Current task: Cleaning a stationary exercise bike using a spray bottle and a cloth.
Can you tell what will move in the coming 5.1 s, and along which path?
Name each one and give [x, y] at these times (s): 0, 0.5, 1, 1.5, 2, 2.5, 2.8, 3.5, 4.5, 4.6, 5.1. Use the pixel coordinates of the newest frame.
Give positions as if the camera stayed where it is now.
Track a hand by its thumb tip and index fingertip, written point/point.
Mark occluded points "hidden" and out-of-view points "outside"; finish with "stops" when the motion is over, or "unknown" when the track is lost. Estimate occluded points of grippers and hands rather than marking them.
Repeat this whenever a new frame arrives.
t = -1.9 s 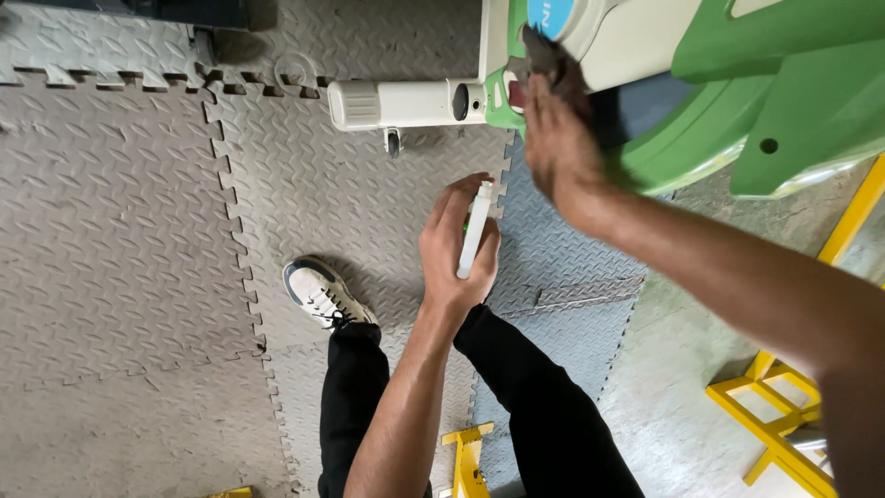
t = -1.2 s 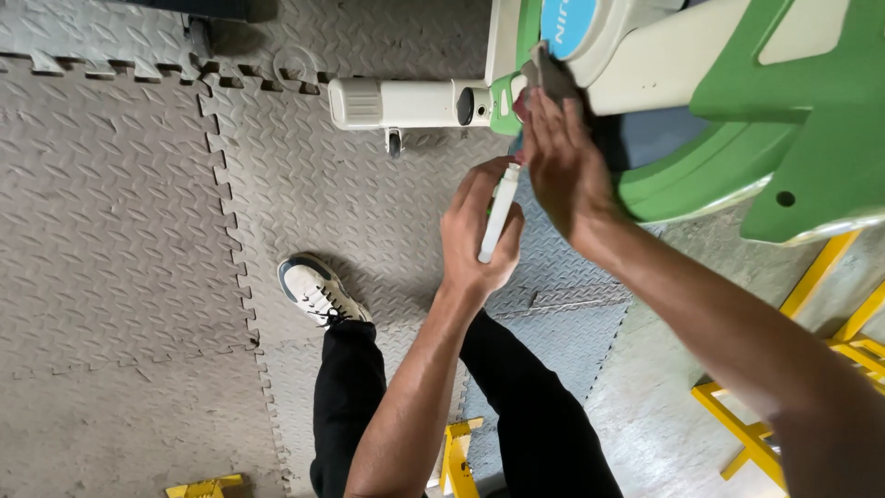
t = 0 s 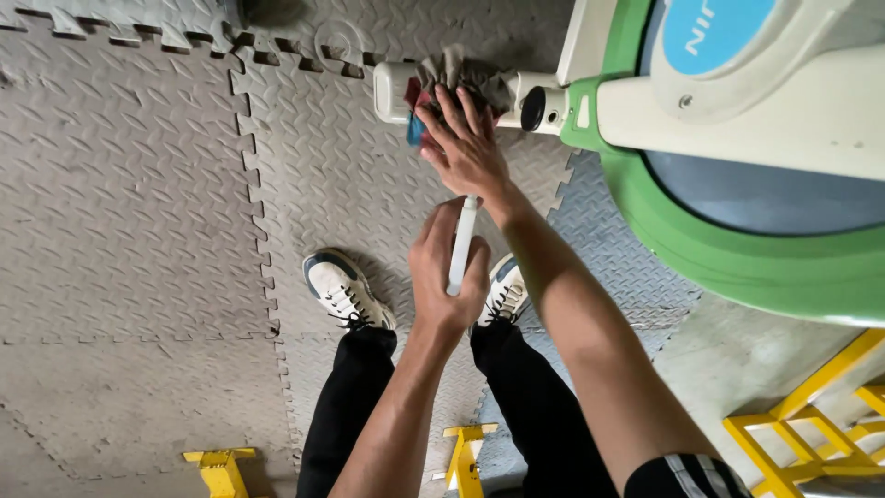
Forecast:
green spray bottle with white nozzle: [460, 249] [423, 190] [391, 186] [391, 185] [419, 195] [420, 207] [415, 211] [459, 199] [473, 248] [471, 263] [426, 486]
gray, red and blue cleaning cloth: [454, 89] [484, 65] [463, 84] [440, 85] [450, 70] [432, 138] [430, 93] [537, 104] [542, 105] [549, 121] [526, 302]
left hand: [474, 247]/[474, 202] [433, 186]/[425, 156] [405, 183]/[390, 152] [405, 183]/[388, 152] [434, 189]/[419, 155] [436, 204]/[415, 171] [430, 209]/[410, 175] [470, 195]/[455, 153] [485, 244]/[467, 207] [485, 260]/[464, 222] [451, 479]/[400, 433]
right hand: [432, 145]/[419, 107] [452, 89]/[474, 57] [457, 124]/[444, 94] [444, 117]/[427, 94] [449, 116]/[434, 70] [417, 169]/[426, 137] [424, 147]/[417, 107] [509, 151]/[499, 119] [537, 154]/[523, 128] [546, 164]/[524, 142] [569, 366]/[510, 342]

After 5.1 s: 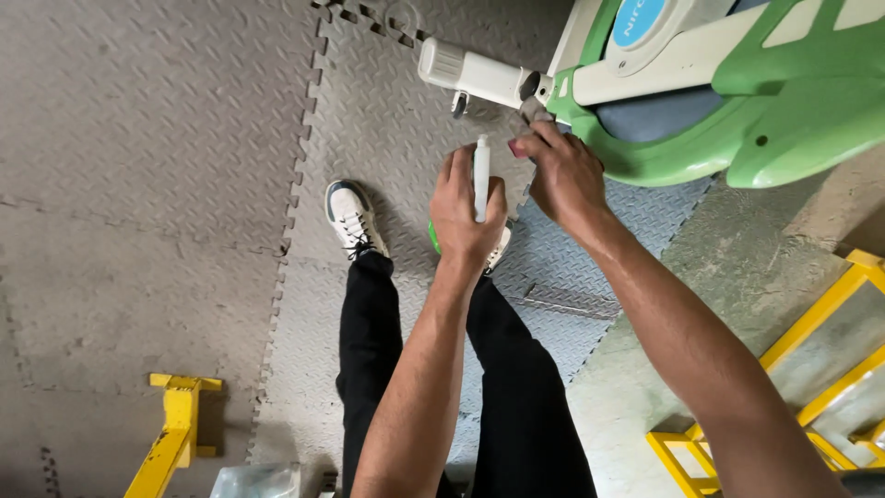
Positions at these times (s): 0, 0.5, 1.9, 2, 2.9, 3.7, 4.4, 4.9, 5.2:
green spray bottle with white nozzle: [478, 185] [457, 267] hidden hidden hidden hidden hidden hidden hidden
gray, red and blue cleaning cloth: [534, 127] [520, 152] hidden hidden hidden hidden hidden hidden hidden
left hand: [493, 182]/[475, 143] [473, 261]/[449, 209] unknown
right hand: [551, 175]/[521, 154] [550, 202]/[523, 173] unknown

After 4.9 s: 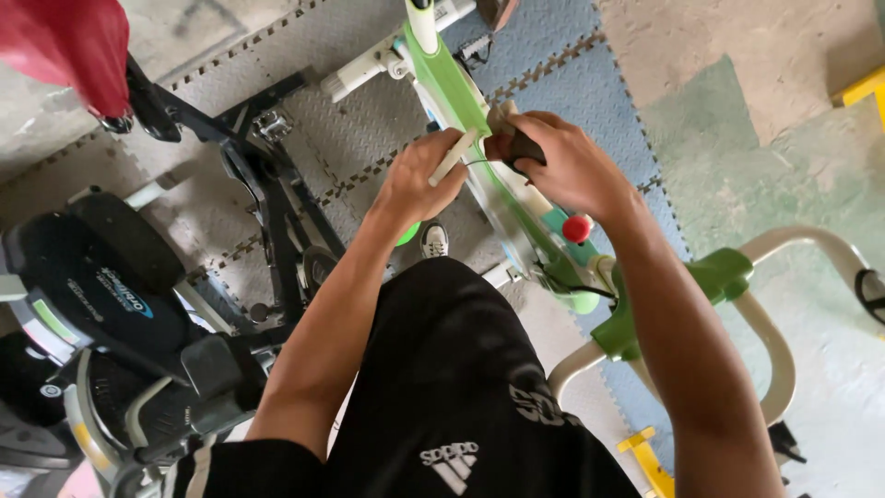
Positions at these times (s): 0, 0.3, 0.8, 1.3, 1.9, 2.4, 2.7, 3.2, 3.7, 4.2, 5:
green spray bottle with white nozzle: [447, 165] [411, 160] [396, 163] [413, 118] [262, 42] [155, 6] outside [247, 21] [315, 71] [334, 78] [325, 77]
gray, red and blue cleaning cloth: [509, 140] [473, 115] [462, 113] [480, 35] outside outside outside outside [361, 44] [348, 69] [338, 76]
left hand: [464, 166]/[467, 141] [422, 159]/[428, 142] [413, 162]/[408, 130] [426, 123]/[414, 88] [275, 47]/[254, 7] outside outside [251, 5]/[257, 6] [316, 60]/[318, 58] [336, 71]/[333, 73] [325, 67]/[323, 71]
right hand: [518, 163]/[503, 118] [483, 135]/[466, 95] [483, 129]/[452, 92] [498, 48]/[470, 5] outside outside outside [326, 6]/outside [360, 49]/[364, 37] [348, 76]/[344, 57] [339, 97]/[332, 84]

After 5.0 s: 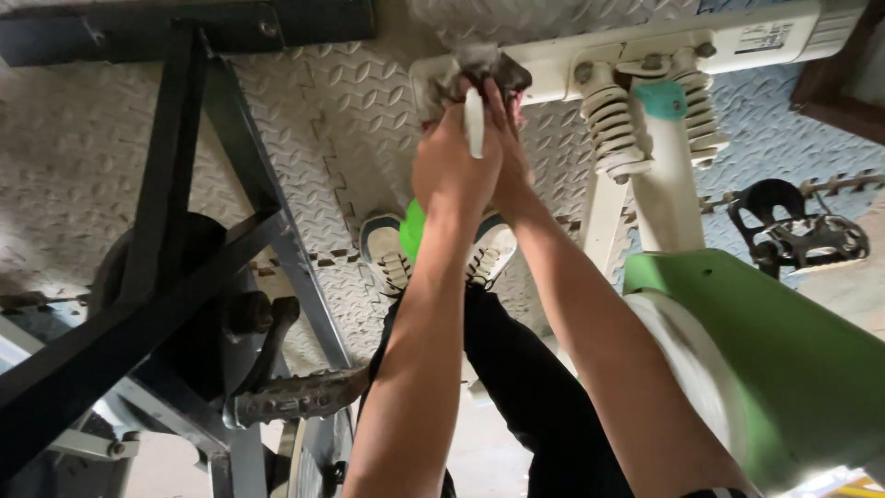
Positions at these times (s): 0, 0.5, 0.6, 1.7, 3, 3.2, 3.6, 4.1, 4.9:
green spray bottle with white nozzle: [469, 141] [467, 148] [476, 146] [572, 182] [618, 231] [612, 232] [636, 287] [676, 382] outside
gray, red and blue cleaning cloth: [477, 83] [470, 71] [482, 73] [610, 120] [709, 187] [705, 160] [731, 231] [867, 296] outside
left hand: [484, 120]/[468, 109] [481, 138]/[462, 103] [492, 137]/[478, 106] [585, 183]/[583, 135] [634, 234]/[640, 188] [623, 243]/[634, 187] [656, 286]/[663, 236] [706, 391]/[718, 326] outside
right hand: [454, 135]/[454, 95] [444, 130]/[441, 84] [461, 141]/[454, 101] [560, 154]/[565, 137] [645, 195]/[687, 162] [650, 159]/[708, 105] [652, 285]/[678, 258] [741, 296]/[767, 271] [803, 359]/[820, 312]

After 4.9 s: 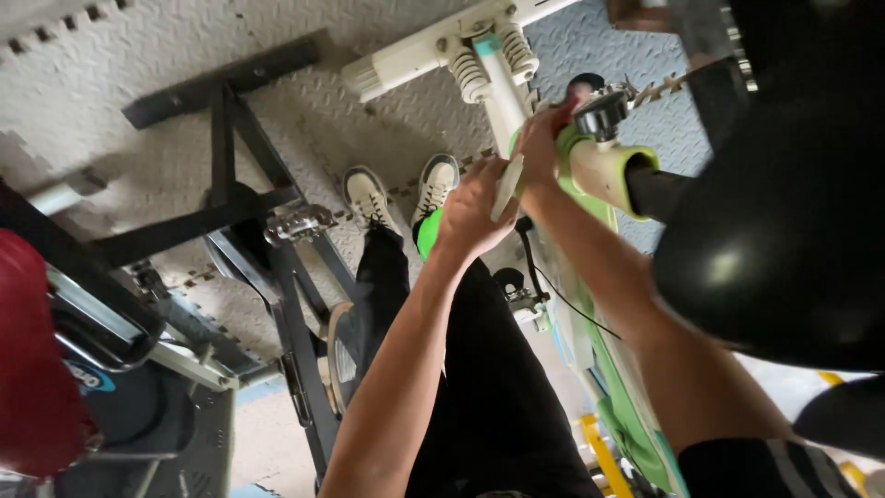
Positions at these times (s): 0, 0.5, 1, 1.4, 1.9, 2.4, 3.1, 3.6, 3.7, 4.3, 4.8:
green spray bottle with white nozzle: [501, 195] [506, 199] [434, 249] [510, 291] [487, 286] [503, 294] [529, 306] [536, 342] [539, 345] [581, 367] [636, 389]
gray, red and blue cleaning cloth: [564, 108] [561, 135] [572, 190] [579, 226] [587, 262] [584, 289] [580, 326] [532, 315] [536, 317] [605, 341] [665, 353]
left hand: [516, 195]/[510, 163] [519, 208]/[520, 161] [535, 262]/[542, 207] [530, 297]/[534, 277] [505, 288]/[486, 274] [433, 212]/[456, 183] [530, 310]/[554, 294] [537, 347]/[554, 335] [539, 351]/[558, 337] [579, 372]/[603, 360] [632, 392]/[665, 377]
right hand: [537, 155]/[544, 130] [542, 193]/[549, 150] [527, 218]/[551, 193] [544, 243]/[571, 231] [554, 291]/[569, 259] [504, 222]/[511, 198] [552, 338]/[577, 323] [516, 316]/[538, 330] [519, 319]/[540, 329] [595, 351]/[612, 333] [670, 364]/[681, 356]

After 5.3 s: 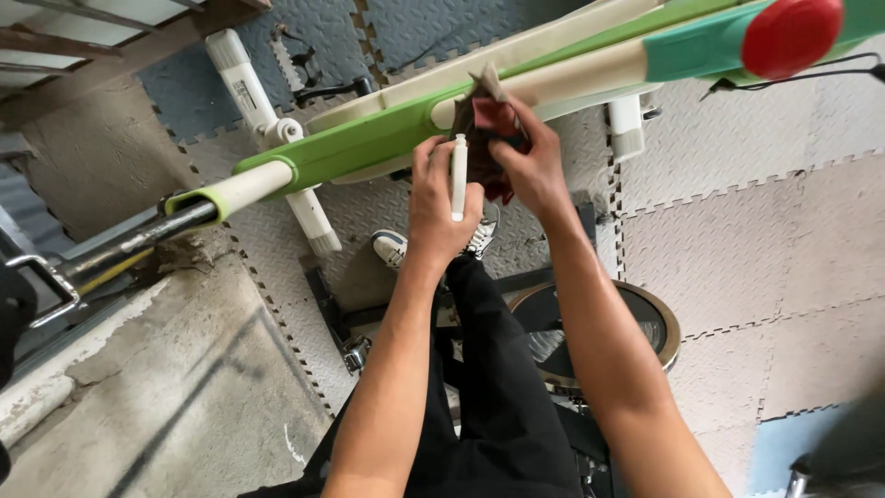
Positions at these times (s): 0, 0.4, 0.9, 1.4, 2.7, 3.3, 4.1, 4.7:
green spray bottle with white nozzle: [458, 183] [506, 157] [534, 150] [558, 166] [737, 189] [801, 209] [720, 195] [670, 171]
gray, red and blue cleaning cloth: [489, 130] [565, 152] [544, 103] [733, 90] [798, 116] [702, 70] [703, 120] [628, 97]
left hand: [468, 183]/[456, 141] [513, 155]/[515, 109] [547, 145]/[562, 100] [568, 166]/[591, 118] [745, 191]/[784, 136] [811, 208]/[857, 155] [718, 207]/[775, 156] [672, 178]/[711, 150]
right hand: [496, 146]/[495, 98] [569, 162]/[580, 137] [523, 112]/[583, 104] [761, 98]/[769, 60] [791, 133]/[848, 113] [715, 70]/[729, 58] [675, 130]/[720, 117] [588, 112]/[615, 95]

